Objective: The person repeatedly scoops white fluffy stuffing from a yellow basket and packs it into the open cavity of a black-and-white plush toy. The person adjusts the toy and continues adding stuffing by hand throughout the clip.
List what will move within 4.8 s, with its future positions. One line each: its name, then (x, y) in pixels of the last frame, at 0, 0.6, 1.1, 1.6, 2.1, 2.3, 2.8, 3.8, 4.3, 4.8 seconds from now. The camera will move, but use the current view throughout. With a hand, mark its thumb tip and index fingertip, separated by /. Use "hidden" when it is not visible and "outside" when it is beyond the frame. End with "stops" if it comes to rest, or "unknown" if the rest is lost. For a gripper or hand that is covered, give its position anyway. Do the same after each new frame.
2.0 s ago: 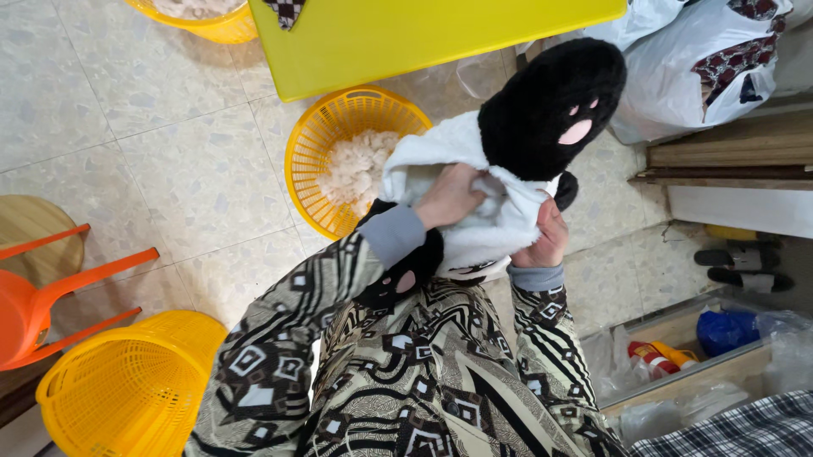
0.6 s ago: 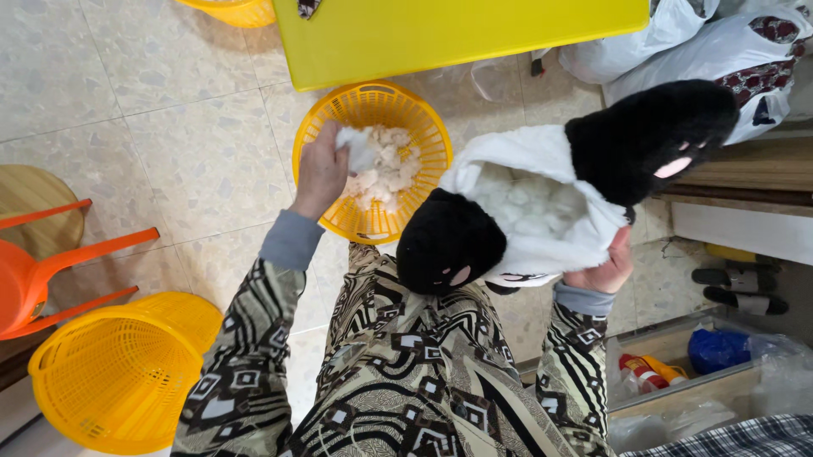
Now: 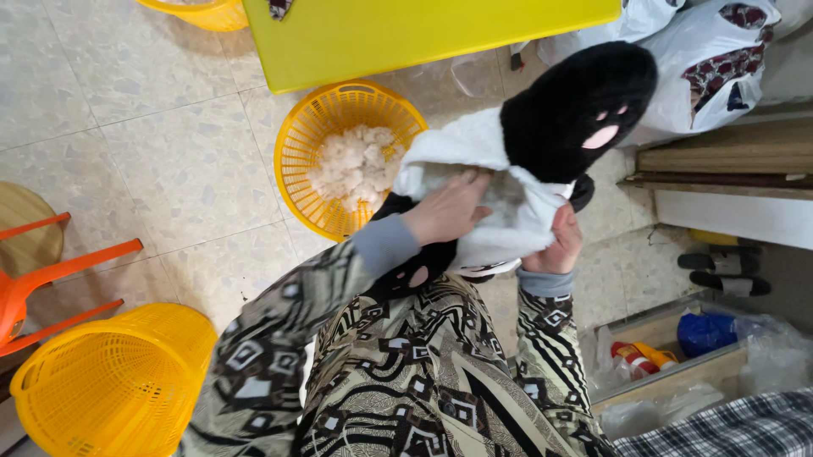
black-and-white plush panda: (502, 184) (494, 184) (504, 186) (528, 198) (509, 189) (514, 192) (504, 180) (505, 178) (520, 193) (536, 191)
white stuffing clump: hidden (480, 205) (430, 166) hidden hidden hidden hidden hidden hidden hidden
white stuffing clump: hidden hidden hidden hidden hidden hidden (489, 197) (488, 204) (394, 142) (360, 144)
left hand: (485, 207)/(484, 184) (480, 224)/(479, 190) (437, 168)/(439, 170) (378, 148)/(351, 132) (495, 239)/(508, 207) (487, 228)/(495, 213) (490, 214)/(488, 181) (474, 208)/(479, 192) (370, 131)/(379, 145) (356, 163)/(366, 126)
right hand: (568, 208)/(547, 191) (556, 207)/(533, 190) (580, 209)/(557, 188) (605, 223)/(587, 198) (567, 220)/(554, 205) (569, 220)/(554, 204) (568, 212)/(550, 196) (565, 211)/(545, 195) (599, 221)/(577, 198) (615, 221)/(596, 193)

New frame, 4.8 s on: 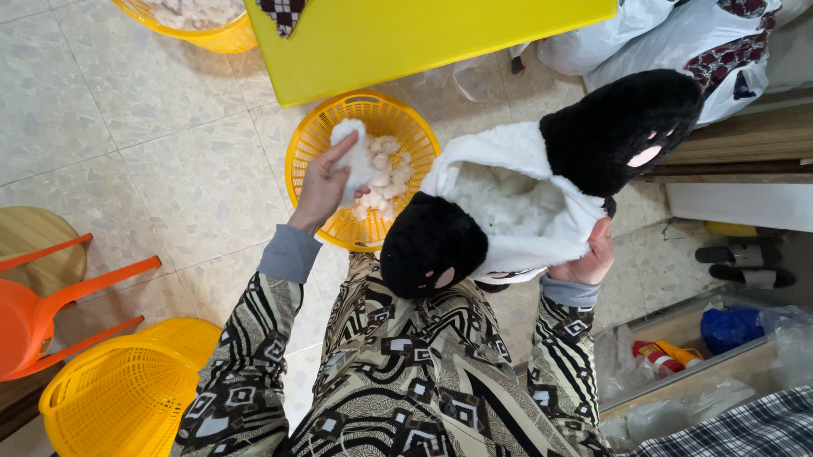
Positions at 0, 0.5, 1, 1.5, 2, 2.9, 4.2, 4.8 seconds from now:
black-and-white plush panda: (527, 193) (518, 196) (504, 188) (502, 185) (499, 185) (504, 184) (474, 186) (475, 189)
white stuffing clump: (352, 155) (364, 183) hidden hidden hidden hidden hidden hidden
white stuffing clump: hidden hidden hidden hidden hidden hidden (459, 211) (382, 156)
left hand: (348, 174)/(356, 137) (375, 182)/(367, 163) (464, 184)/(471, 173) (491, 206)/(489, 194) (447, 177)/(447, 186) (479, 180)/(486, 163) (454, 217)/(464, 199) (376, 142)/(382, 132)
right hand: (608, 220)/(588, 192) (603, 221)/(585, 193) (564, 218)/(549, 201) (567, 214)/(550, 198) (567, 216)/(558, 209) (560, 220)/(542, 203) (532, 196)/(508, 183) (553, 201)/(530, 186)

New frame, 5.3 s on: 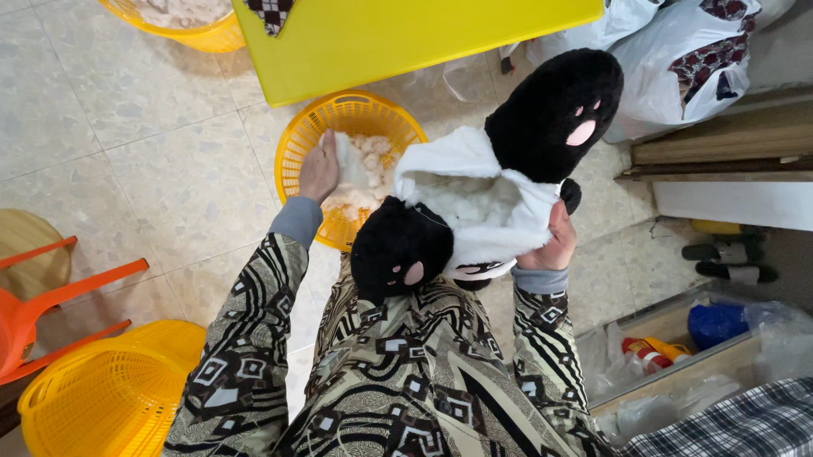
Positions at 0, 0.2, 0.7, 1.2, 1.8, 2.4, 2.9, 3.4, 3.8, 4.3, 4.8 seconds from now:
black-and-white plush panda: (480, 188) (483, 188) (478, 182) (465, 180) (461, 176) (467, 185) (480, 181) (473, 186) (475, 184) (463, 185) (456, 182)
white stuffing clump: hidden hidden hidden hidden (447, 194) (341, 145) (355, 149) hidden hidden hidden hidden
white stuffing clump: hidden hidden hidden hidden hidden hidden hidden hidden (445, 196) (394, 178) (357, 175)
left hand: (331, 133)/(334, 150) (331, 141)/(329, 145) (446, 209)/(452, 206) (424, 185)/(432, 166) (439, 205)/(458, 174) (328, 158)/(331, 137) (360, 161)/(341, 141) (443, 233)/(448, 224) (441, 182)/(456, 175) (385, 158)/(397, 154) (342, 154)/(348, 151)
right hand: (563, 205)/(541, 183) (566, 205)/(545, 184) (543, 203)/(521, 187) (523, 198)/(503, 183) (525, 197)/(504, 182) (550, 199)/(526, 182) (564, 202)/(538, 182) (539, 208)/(521, 193) (535, 208)/(514, 194) (531, 207)/(515, 192) (522, 199)/(506, 183)

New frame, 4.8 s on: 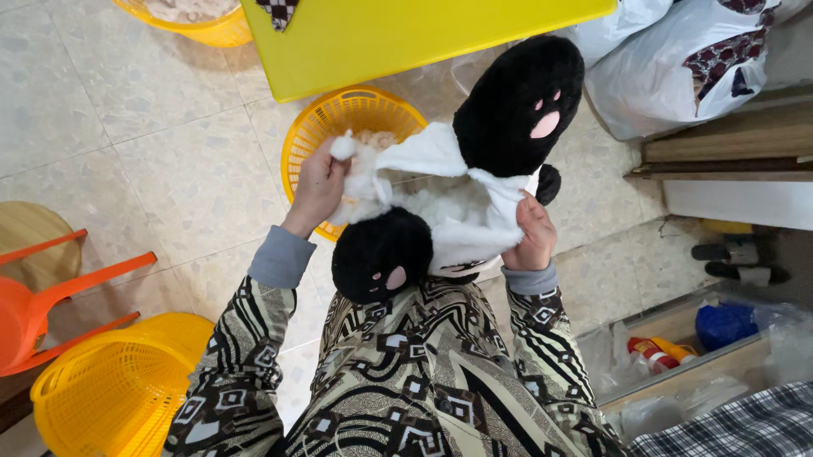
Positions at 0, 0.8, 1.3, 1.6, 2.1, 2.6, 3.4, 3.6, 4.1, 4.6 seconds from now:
white stuffing clump: (360, 178) (375, 190) (360, 191) (364, 192) (344, 173) hidden hidden hidden hidden hidden
white stuffing clump: hidden hidden hidden hidden hidden hidden (366, 171) (349, 160) hidden hidden
left hand: (344, 156)/(350, 153) (356, 187)/(364, 179) (360, 205)/(354, 186) (371, 196)/(365, 186) (354, 182)/(336, 161) (450, 181)/(447, 166) (358, 162)/(362, 152) (346, 159)/(345, 147) (437, 208)/(447, 187) (432, 211)/(437, 195)
right hand: (526, 203)/(510, 186) (523, 195)/(508, 181) (525, 196)/(510, 183) (528, 197)/(512, 182) (532, 197)/(515, 182) (496, 207)/(480, 191) (526, 203)/(510, 187) (531, 206)/(515, 191) (515, 211)/(500, 195) (523, 214)/(508, 198)

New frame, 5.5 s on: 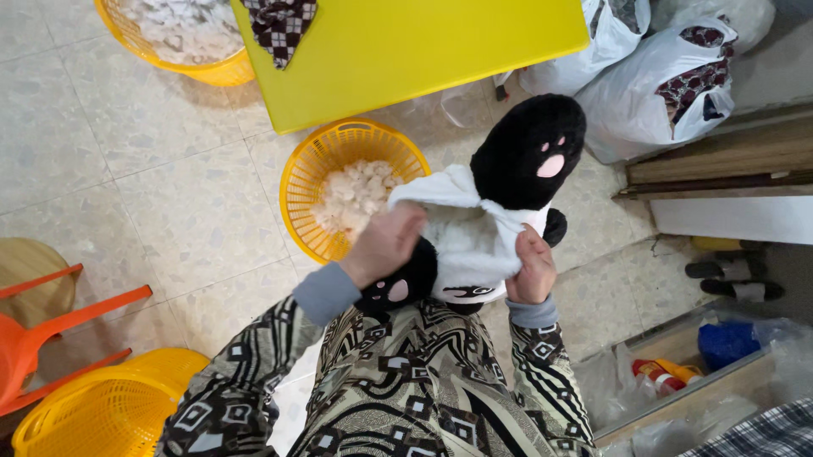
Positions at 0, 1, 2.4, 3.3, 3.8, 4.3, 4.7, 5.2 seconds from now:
left hand: (415, 230)/(416, 222) (448, 226)/(445, 222) (440, 214)/(438, 203) (434, 249)/(443, 238) (363, 230)/(360, 181) (452, 246)/(463, 236) (455, 261)/(467, 259) (466, 251)/(475, 246)
right hand: (524, 236)/(508, 222) (506, 239)/(493, 224) (516, 230)/(496, 216) (520, 230)/(502, 216) (544, 236)/(523, 218) (530, 234)/(512, 220) stops

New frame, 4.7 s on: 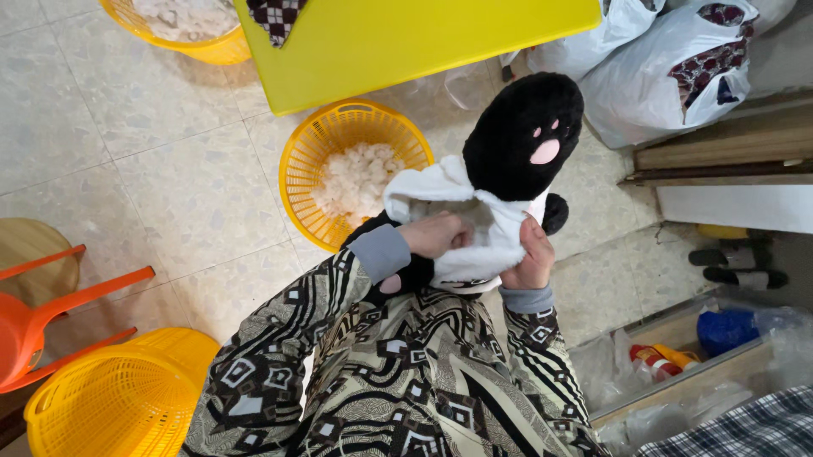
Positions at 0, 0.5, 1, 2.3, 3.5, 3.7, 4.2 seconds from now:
black-and-white plush panda: (473, 201) (468, 195) (463, 204) (456, 200) stops
left hand: (451, 244)/(463, 241) (461, 233)/(469, 227) (349, 178)/(344, 174) (456, 198)/(447, 182) (338, 171)/(341, 156) (322, 173)/(333, 159) (322, 186)/(332, 147)
right hand: (529, 222)/(514, 206) (530, 220)/(512, 206) (541, 221)/(522, 204) (510, 223)/(490, 209) (520, 217)/(499, 201) (522, 216)/(500, 201) (524, 218)/(507, 204)

